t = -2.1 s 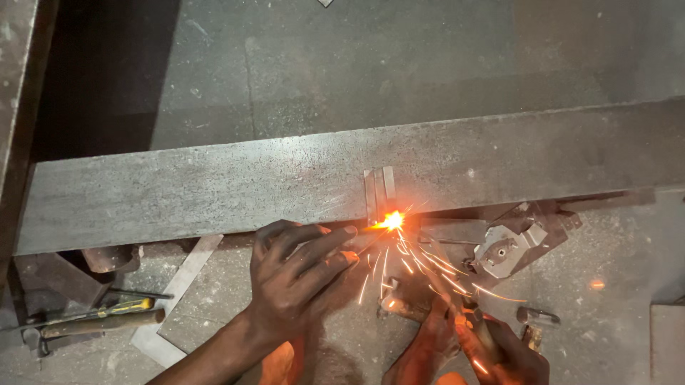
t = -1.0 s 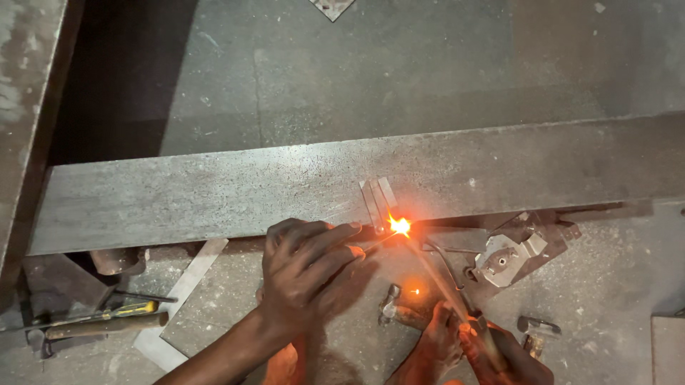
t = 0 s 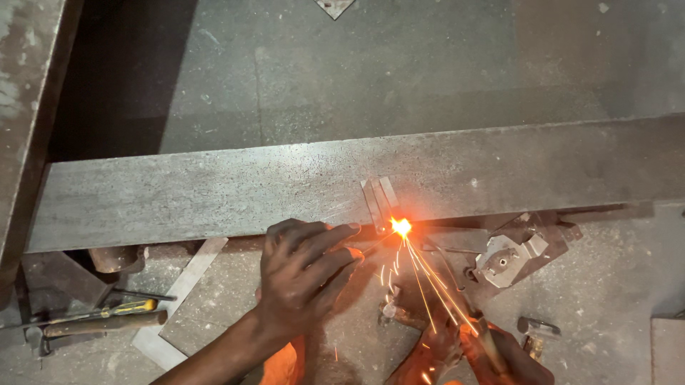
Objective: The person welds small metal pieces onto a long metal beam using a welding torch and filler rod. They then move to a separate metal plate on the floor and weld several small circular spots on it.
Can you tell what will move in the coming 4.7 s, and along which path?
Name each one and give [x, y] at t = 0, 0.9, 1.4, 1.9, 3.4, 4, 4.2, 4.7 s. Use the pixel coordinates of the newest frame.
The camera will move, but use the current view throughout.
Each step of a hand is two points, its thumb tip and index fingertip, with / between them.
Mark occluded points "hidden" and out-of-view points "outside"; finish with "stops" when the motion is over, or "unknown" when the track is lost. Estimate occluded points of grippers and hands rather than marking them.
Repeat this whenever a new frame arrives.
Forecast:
gas welding torch: [471, 308] [466, 309] [472, 310] [470, 311] [468, 313] [472, 310] [486, 304] [485, 316]
right hand: [467, 338]/[473, 325] [466, 334]/[472, 319] [468, 337]/[472, 320] [470, 337]/[473, 320] [468, 339]/[475, 319] [477, 339]/[480, 318] [489, 341]/[490, 320] [479, 346]/[489, 329]

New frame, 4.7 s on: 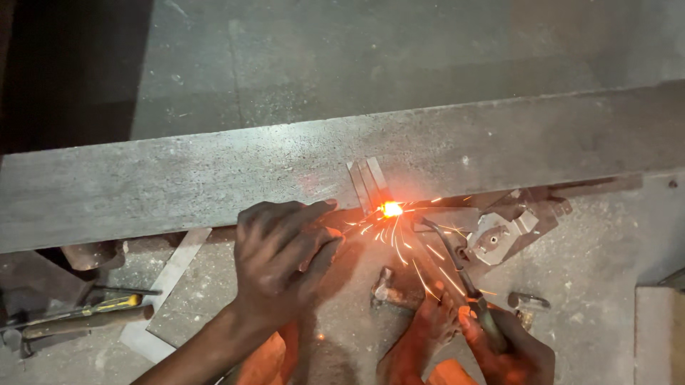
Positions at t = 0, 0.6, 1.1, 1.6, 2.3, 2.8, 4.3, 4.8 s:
gas welding torch: [472, 293] [470, 288] [468, 288] [468, 287] [470, 285] [529, 272] [535, 266] [536, 263]
thin filler rod: [359, 224] [358, 224] [355, 222] [355, 224] [354, 221] [341, 220] [346, 213] [345, 214]
left hand: [334, 245]/[324, 237] [334, 243]/[327, 237] [335, 241]/[326, 239] [334, 240]/[324, 238] [331, 242]/[325, 236] [327, 231]/[318, 224] [331, 230]/[328, 226] [332, 229]/[327, 232]
right hand: [467, 323]/[477, 305] [467, 321]/[478, 303] [466, 322]/[478, 304] [461, 324]/[466, 307] [465, 318]/[477, 302] [539, 306]/[544, 285] [532, 296]/[539, 279] [535, 292]/[542, 275]

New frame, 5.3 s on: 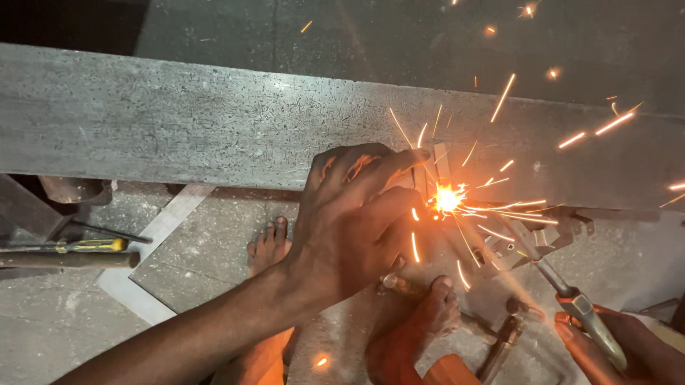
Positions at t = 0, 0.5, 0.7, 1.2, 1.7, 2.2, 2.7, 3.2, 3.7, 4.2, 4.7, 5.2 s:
gas welding torch: [558, 282] [560, 281] [559, 280] [557, 283] [554, 285] [554, 283] [555, 278] [537, 288] [491, 289] [477, 294] stops
thin filler rod: [428, 204] [430, 201] [431, 199] [425, 204] [424, 204] [427, 196] [423, 202] [430, 212] [442, 219] [448, 217] [448, 221] [453, 205]
left hand: [398, 214]/[402, 218] [412, 236]/[421, 213] [411, 219]/[413, 215] [398, 221]/[391, 221] [402, 224]/[401, 217] [405, 221]/[403, 213] [410, 239]/[413, 218] [404, 225]/[398, 218] [415, 243]/[411, 233] [421, 234]/[422, 219] [426, 251]/[432, 229] [452, 231]/[449, 208]
right hand: [555, 310]/[561, 296] [556, 311]/[563, 298] [558, 310]/[565, 298] [555, 310]/[562, 297] [555, 308]/[561, 296] [557, 306]/[562, 295] [557, 301]/[563, 291] [531, 317]/[530, 307] [488, 325]/[493, 311] [476, 332]/[478, 317] stops

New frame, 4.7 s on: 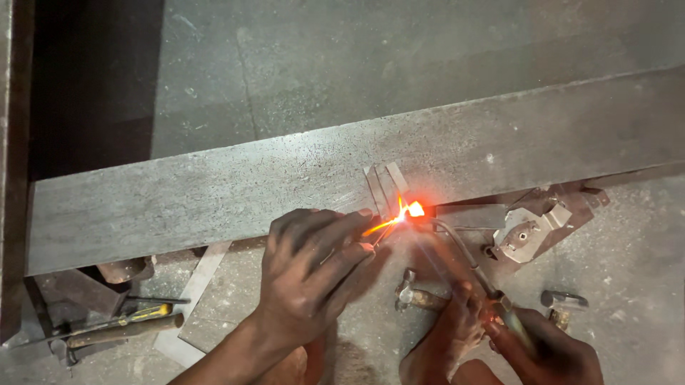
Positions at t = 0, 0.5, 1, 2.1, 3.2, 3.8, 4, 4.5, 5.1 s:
thin filler rod: [381, 236] [380, 222] hidden hidden hidden [380, 233] [372, 238] stops
left hand: [369, 267]/[363, 248] [385, 245]/[375, 226] [401, 229]/[388, 196] [390, 220]/[390, 190] [388, 213]/[391, 178] [374, 261]/[365, 239] [356, 269]/[351, 255] [359, 274]/[355, 257] [362, 272]/[359, 250]

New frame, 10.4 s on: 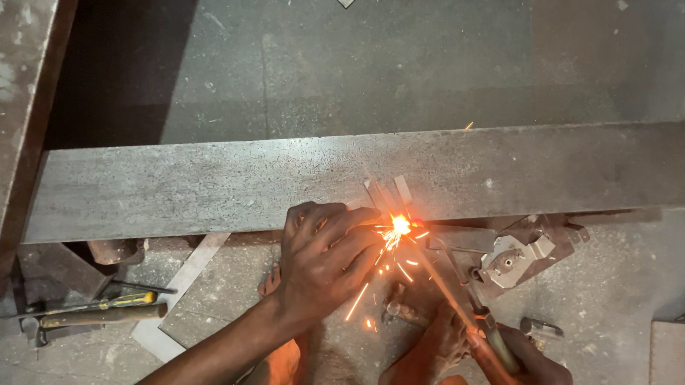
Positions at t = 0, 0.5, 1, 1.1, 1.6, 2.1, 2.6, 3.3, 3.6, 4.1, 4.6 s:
thin filler rod: [387, 234] hidden hidden hidden [389, 233] hidden hidden hidden hidden hidden [312, 227]
left hand: [381, 248]/[377, 236] [381, 255]/[378, 240] [380, 251]/[377, 244] [380, 247]/[377, 242] [383, 246]/[380, 240] [385, 248]/[382, 234] [386, 249]/[384, 236] [384, 244]/[384, 226] [386, 244]/[390, 225] [368, 242]/[362, 234] [286, 237]/[281, 225]
right hand: [475, 338]/[486, 324] [474, 339]/[487, 325] [475, 343]/[485, 321] [477, 346]/[487, 323] [478, 343]/[486, 326] [477, 341]/[485, 322] [478, 343]/[486, 324] [480, 346]/[488, 327] [476, 344]/[484, 322] [475, 348]/[483, 324] [484, 358]/[485, 333]

